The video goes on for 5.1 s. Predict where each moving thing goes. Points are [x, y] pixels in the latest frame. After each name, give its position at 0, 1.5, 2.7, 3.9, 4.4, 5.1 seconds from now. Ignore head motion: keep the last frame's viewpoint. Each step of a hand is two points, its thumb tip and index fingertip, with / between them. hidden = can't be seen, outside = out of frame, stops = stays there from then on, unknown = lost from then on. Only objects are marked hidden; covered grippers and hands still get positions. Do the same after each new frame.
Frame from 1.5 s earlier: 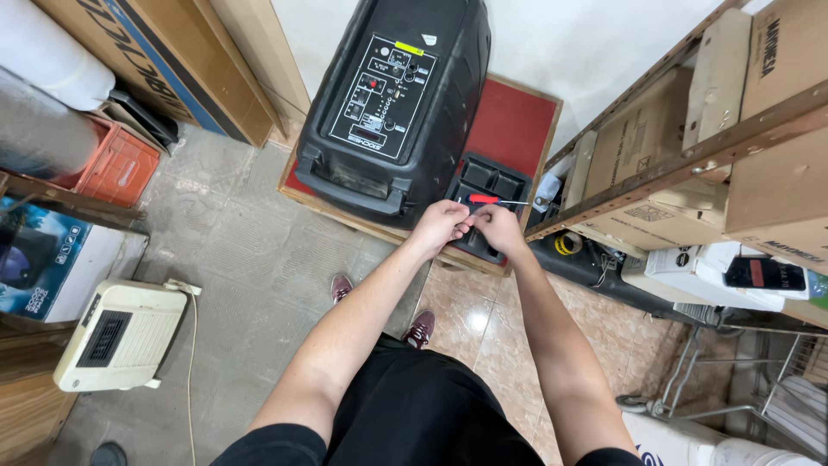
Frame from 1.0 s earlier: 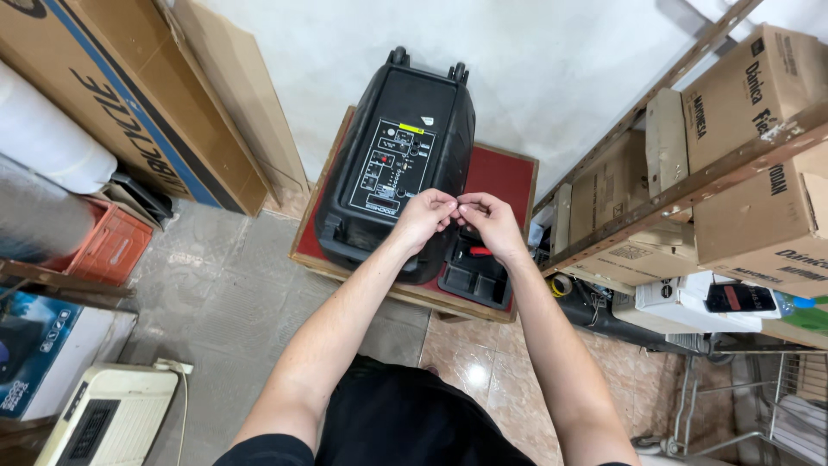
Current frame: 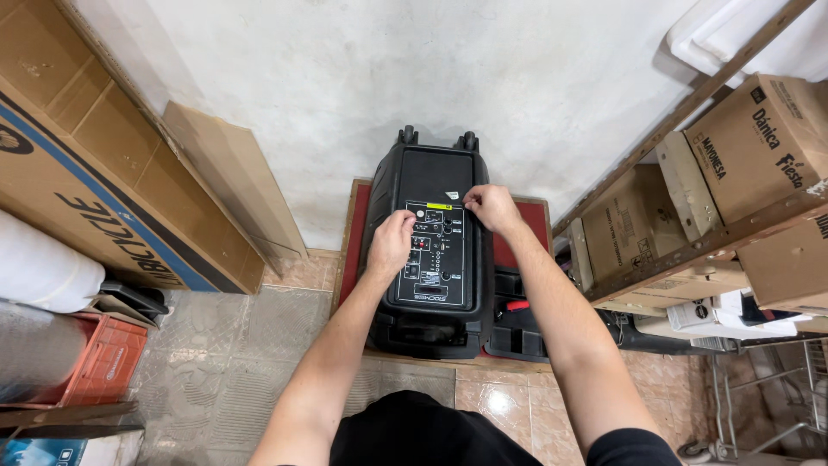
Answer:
right hand: [467, 204]/[465, 200] [464, 205]/[464, 201] [416, 196]/[413, 194] [409, 202]/[407, 199] [412, 209]/[411, 209] [451, 220]/[450, 219]

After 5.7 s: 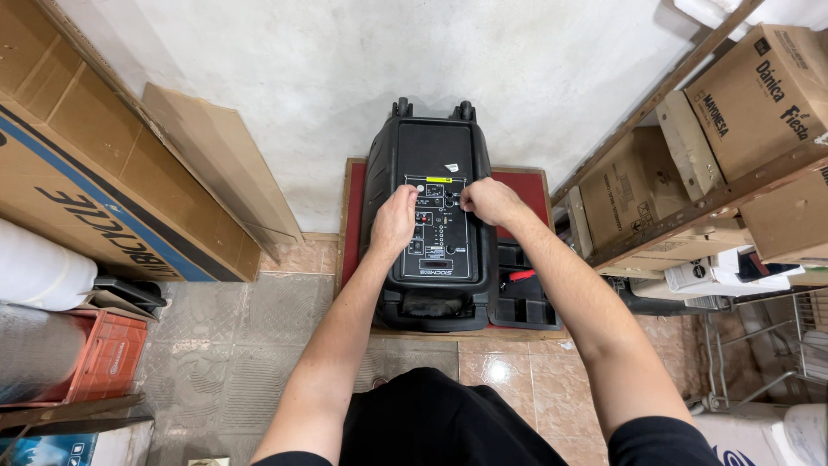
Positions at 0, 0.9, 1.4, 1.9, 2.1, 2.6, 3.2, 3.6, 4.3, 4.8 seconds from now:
left hand: [413, 192]/[416, 192] [416, 195]/[419, 193] [413, 195]/[416, 194] [408, 195]/[413, 193] [407, 194]/[412, 192] [404, 193]/[407, 190] [422, 207]/[413, 207] [429, 220]/[425, 221] [431, 230]/[425, 227] [430, 227]/[424, 225]
right hand: [463, 209]/[463, 209] [466, 211]/[466, 207] [459, 211]/[460, 207] [455, 212]/[458, 210] [454, 212]/[461, 206] [451, 208]/[459, 204] [449, 211]/[457, 210] [425, 217]/[431, 212] [458, 225]/[457, 223] [468, 238]/[468, 233]

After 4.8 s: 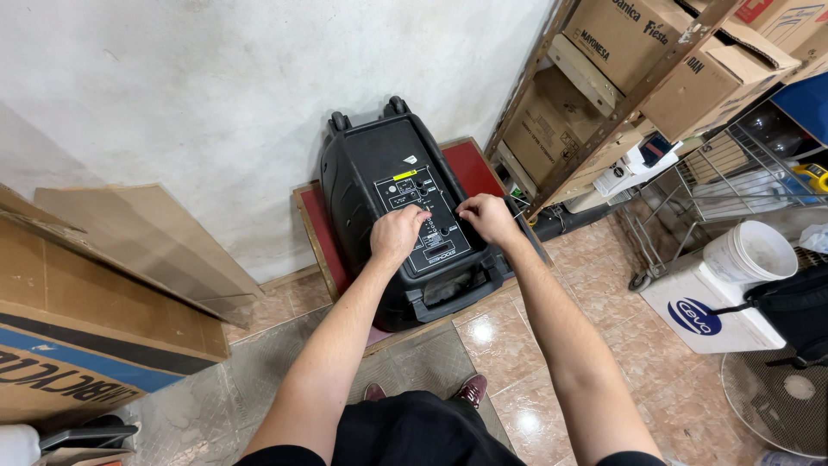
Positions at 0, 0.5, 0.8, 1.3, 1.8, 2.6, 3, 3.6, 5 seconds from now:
left hand: [429, 215]/[420, 216] [432, 229]/[430, 231] [432, 231]/[430, 229] [428, 216]/[428, 206] [428, 219]/[421, 217] [426, 218]/[428, 213] [420, 220]/[422, 211] [413, 218]/[420, 205] [419, 215]/[415, 199]
right hand: [461, 212]/[458, 208] [455, 218]/[457, 216] [455, 218]/[454, 216] [454, 222]/[454, 214] [447, 222]/[455, 216] [429, 220]/[429, 211] [459, 226]/[458, 222] [468, 251]/[469, 246] [418, 227]/[419, 220]

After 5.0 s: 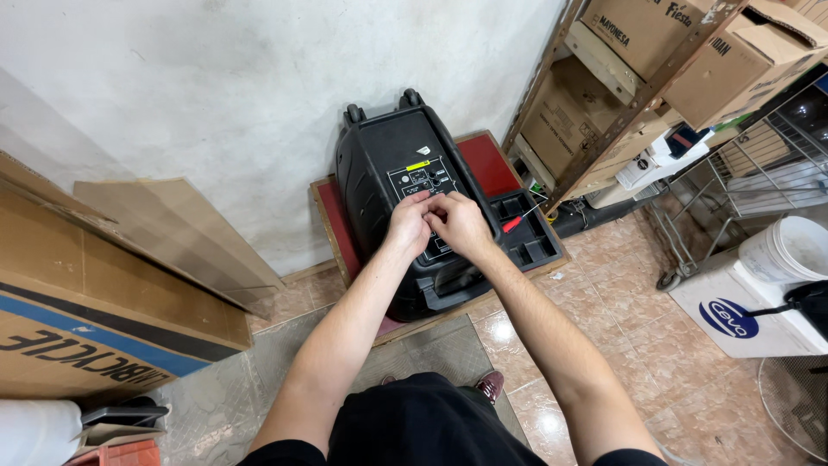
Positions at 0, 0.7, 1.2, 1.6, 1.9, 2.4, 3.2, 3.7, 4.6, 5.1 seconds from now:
left hand: [430, 206]/[426, 190] [411, 212]/[411, 197] [407, 211]/[413, 202] [403, 210]/[408, 205] [398, 211]/[405, 205] [405, 214]/[409, 213] [418, 218]/[420, 218] [419, 225]/[420, 225] [416, 199]/[416, 195] [404, 196]/[407, 197]
right hand: [427, 216]/[429, 210] [435, 237]/[431, 232] [436, 255]/[434, 253] [434, 258]/[435, 259] [432, 257]/[430, 256] [428, 262]/[427, 258] [425, 262]/[427, 255] [423, 260]/[429, 257] stops

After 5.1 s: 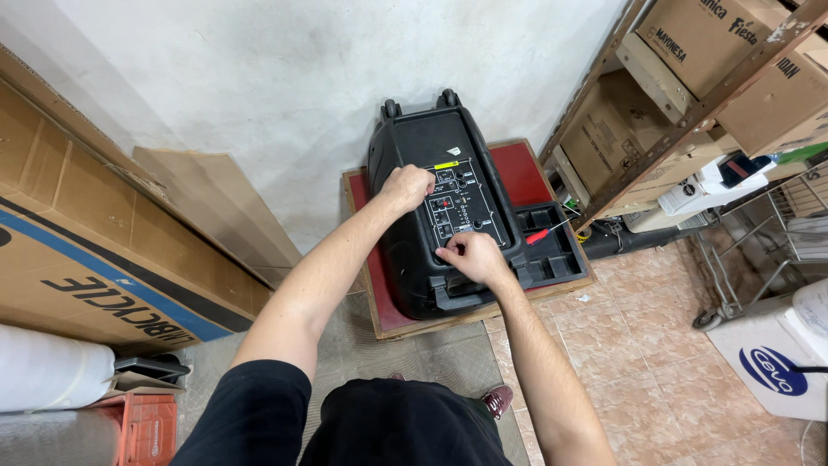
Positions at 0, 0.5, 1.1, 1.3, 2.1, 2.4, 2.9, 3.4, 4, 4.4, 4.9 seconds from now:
red and blue handled screwdriver: [542, 234] [542, 234] [542, 234] [542, 234] [542, 234] [542, 234] [542, 237] [541, 236] [547, 207] [542, 195] [523, 194]
left hand: [430, 194]/[433, 195] [429, 198]/[427, 196] [431, 196]/[428, 196] [437, 191]/[431, 196] [467, 227]/[449, 212] [461, 226]/[446, 216] [451, 227]/[443, 219] [447, 229]/[442, 222] [448, 229]/[442, 222] [452, 229]/[447, 223] [457, 233]/[448, 227]
right hand: [438, 253]/[449, 255] [437, 253]/[448, 255] [438, 253]/[449, 255] [439, 254]/[450, 256] [530, 214]/[527, 211] [543, 223]/[540, 224] [529, 247]/[530, 236] [525, 246]/[528, 238] [541, 226]/[546, 219] [550, 214]/[542, 194] [526, 202]/[530, 186]

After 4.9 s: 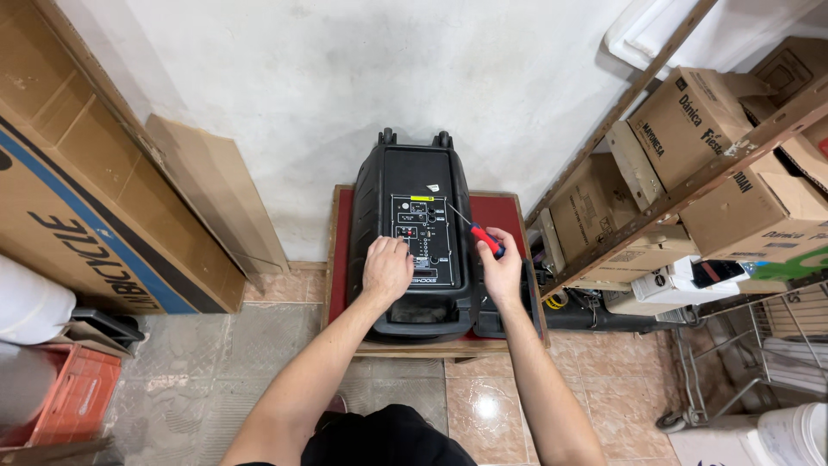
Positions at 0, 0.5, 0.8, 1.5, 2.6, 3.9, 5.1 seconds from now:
red and blue handled screwdriver: [479, 233] [474, 179] [465, 157] [456, 150] [449, 150] [452, 157] [452, 158]
left hand: [413, 256]/[407, 249] [434, 192]/[442, 188] [449, 186]/[455, 183] stops
right hand: [480, 241]/[489, 228] [472, 178]/[483, 173] [459, 160]/[471, 157] [449, 156]/[459, 150] [452, 155]/[453, 139] [444, 157]/[459, 145] [452, 152]/[456, 142]

